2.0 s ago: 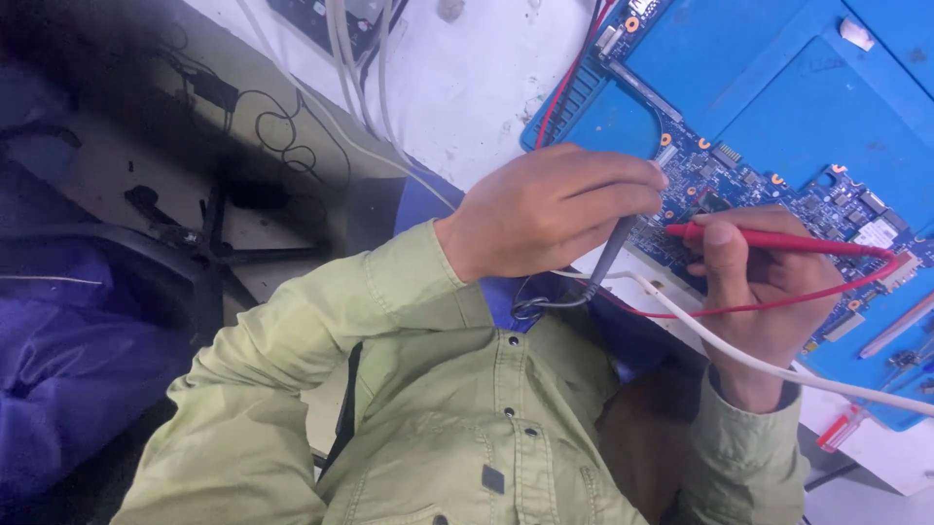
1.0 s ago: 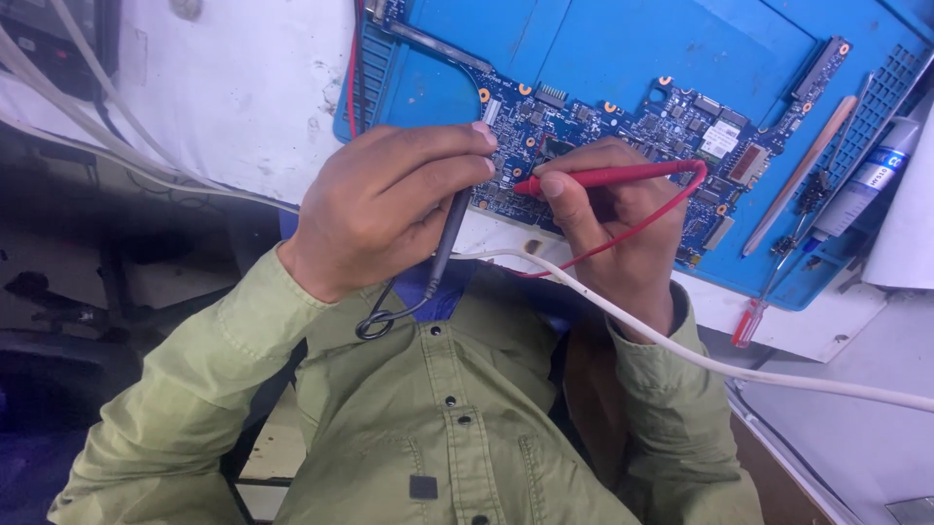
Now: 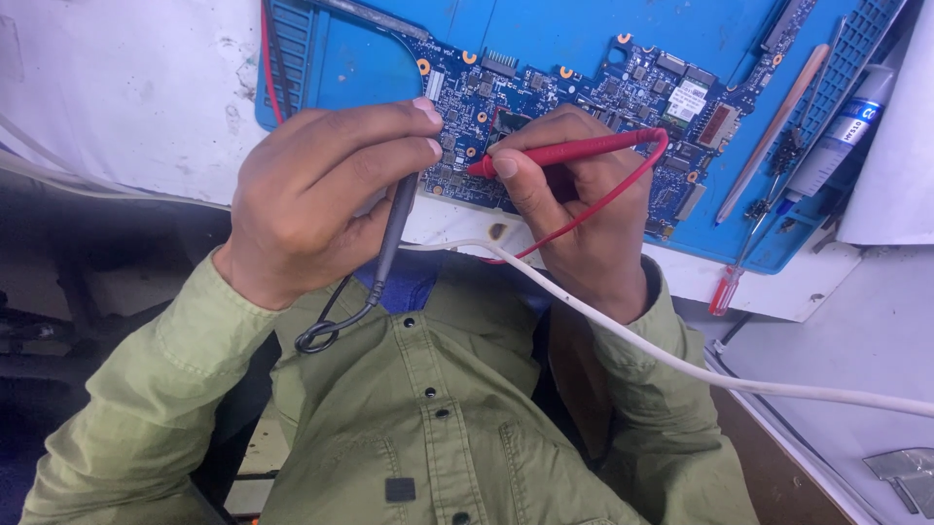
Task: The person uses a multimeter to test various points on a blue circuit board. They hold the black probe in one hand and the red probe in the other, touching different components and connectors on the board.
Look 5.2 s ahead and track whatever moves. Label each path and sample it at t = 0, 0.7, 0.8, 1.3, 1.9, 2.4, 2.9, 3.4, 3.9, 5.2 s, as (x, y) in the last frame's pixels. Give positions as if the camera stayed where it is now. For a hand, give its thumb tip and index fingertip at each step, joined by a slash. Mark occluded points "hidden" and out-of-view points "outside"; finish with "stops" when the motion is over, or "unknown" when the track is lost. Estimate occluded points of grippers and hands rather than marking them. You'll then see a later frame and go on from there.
red multimeter probe: (555, 153) (554, 154) (553, 155) (554, 155) (554, 156) (553, 156) (554, 155) (553, 157) (552, 157) (540, 178)
right hand: (500, 153)/(497, 154) (499, 154)/(496, 152) (498, 154)/(496, 153) (498, 154)/(495, 153) (497, 153)/(495, 152) (497, 154)/(494, 152) (496, 155)/(493, 152) (493, 158)/(492, 152) (494, 158)/(493, 153) (481, 172)/(486, 168)

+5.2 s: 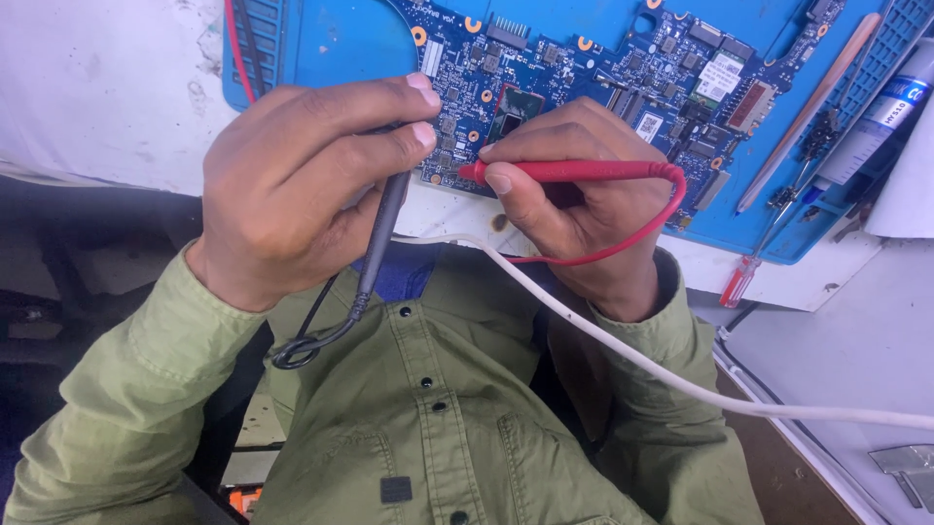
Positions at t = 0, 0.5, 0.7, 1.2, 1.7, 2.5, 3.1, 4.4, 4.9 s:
red multimeter probe: (558, 171) (557, 172) (552, 174) (551, 173) (555, 174) (550, 187) (551, 189) (562, 192) (750, 237)
left hand: (412, 145)/(424, 143) (409, 144)/(422, 146) (413, 144)/(424, 146) (414, 147)/(423, 145) (417, 148)/(423, 143) (411, 149)/(420, 146) (408, 147)/(420, 147) (410, 146)/(421, 145) (450, 203)/(426, 140)
right hand: (491, 165)/(495, 158) (491, 167)/(491, 158) (485, 169)/(486, 161) (484, 164)/(487, 159) (486, 168)/(489, 158) (481, 175)/(485, 161) (486, 175)/(488, 162) (498, 174)/(500, 170) (713, 205)/(698, 168)

